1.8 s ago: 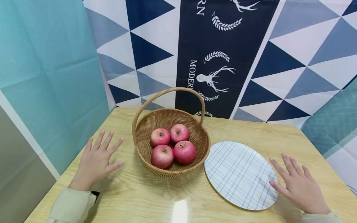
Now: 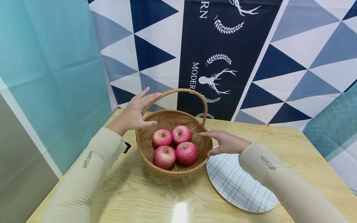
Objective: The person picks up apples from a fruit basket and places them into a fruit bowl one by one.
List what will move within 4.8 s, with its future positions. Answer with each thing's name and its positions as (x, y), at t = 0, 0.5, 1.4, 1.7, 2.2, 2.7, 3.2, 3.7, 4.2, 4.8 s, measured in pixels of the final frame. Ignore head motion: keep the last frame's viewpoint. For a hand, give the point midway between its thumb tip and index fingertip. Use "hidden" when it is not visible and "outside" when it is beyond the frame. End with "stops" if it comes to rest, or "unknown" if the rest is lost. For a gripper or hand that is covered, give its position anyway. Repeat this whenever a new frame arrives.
red apple: (187, 154) (187, 154) (187, 154) (187, 154) (189, 155) (188, 155) (187, 151) (188, 145) (189, 138) (198, 140)
left hand: (166, 108) (165, 109) (172, 114) (174, 115) (174, 115) (173, 115) (170, 115) stops
right hand: (209, 144) (196, 146) (191, 148) (192, 149) (188, 152) (189, 156) (188, 150) (190, 145) (190, 140) (202, 143)

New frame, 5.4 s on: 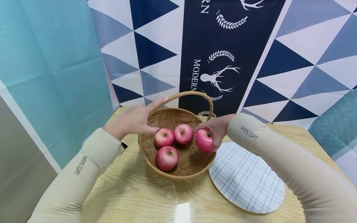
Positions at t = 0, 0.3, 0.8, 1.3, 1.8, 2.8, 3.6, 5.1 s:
red apple: (206, 141) (210, 142) (223, 139) (237, 141) (239, 139) (240, 143) (235, 150) (235, 152)
right hand: (208, 143) (212, 144) (225, 142) (238, 144) (240, 140) (238, 143) (234, 149) (232, 148)

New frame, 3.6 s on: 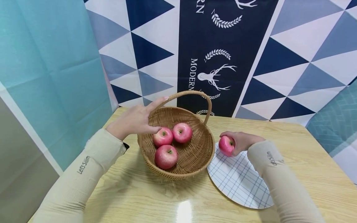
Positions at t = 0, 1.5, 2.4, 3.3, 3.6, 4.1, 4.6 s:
right hand: (231, 147) (229, 146) (227, 133) (211, 129) (200, 128) (185, 125) (181, 130)

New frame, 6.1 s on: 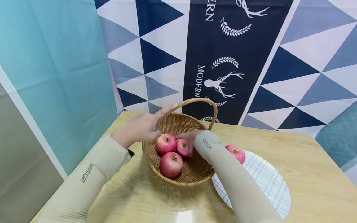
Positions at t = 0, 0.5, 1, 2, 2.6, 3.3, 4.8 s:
red apple: (185, 147) (188, 145) (188, 138) (193, 131) (211, 137) (242, 140) (272, 155)
right hand: (188, 148) (191, 147) (190, 140) (198, 133) (216, 137) (246, 140) (276, 149)

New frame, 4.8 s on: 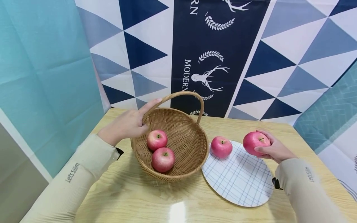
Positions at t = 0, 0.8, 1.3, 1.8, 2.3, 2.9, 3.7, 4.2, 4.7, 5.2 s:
red apple: (256, 144) (249, 147) (244, 147) stops
right hand: (260, 138) (253, 142) (248, 143) (247, 145) (249, 145) (254, 137) (244, 132) (235, 136) (225, 134) (204, 135)

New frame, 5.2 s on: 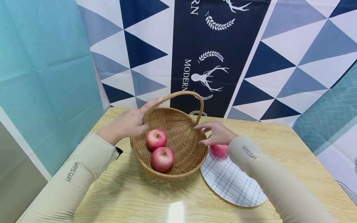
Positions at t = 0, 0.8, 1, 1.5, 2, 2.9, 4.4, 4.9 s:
right hand: (203, 135) (171, 130) (169, 130) (164, 141) (165, 150) (168, 159) (161, 161) (163, 159)

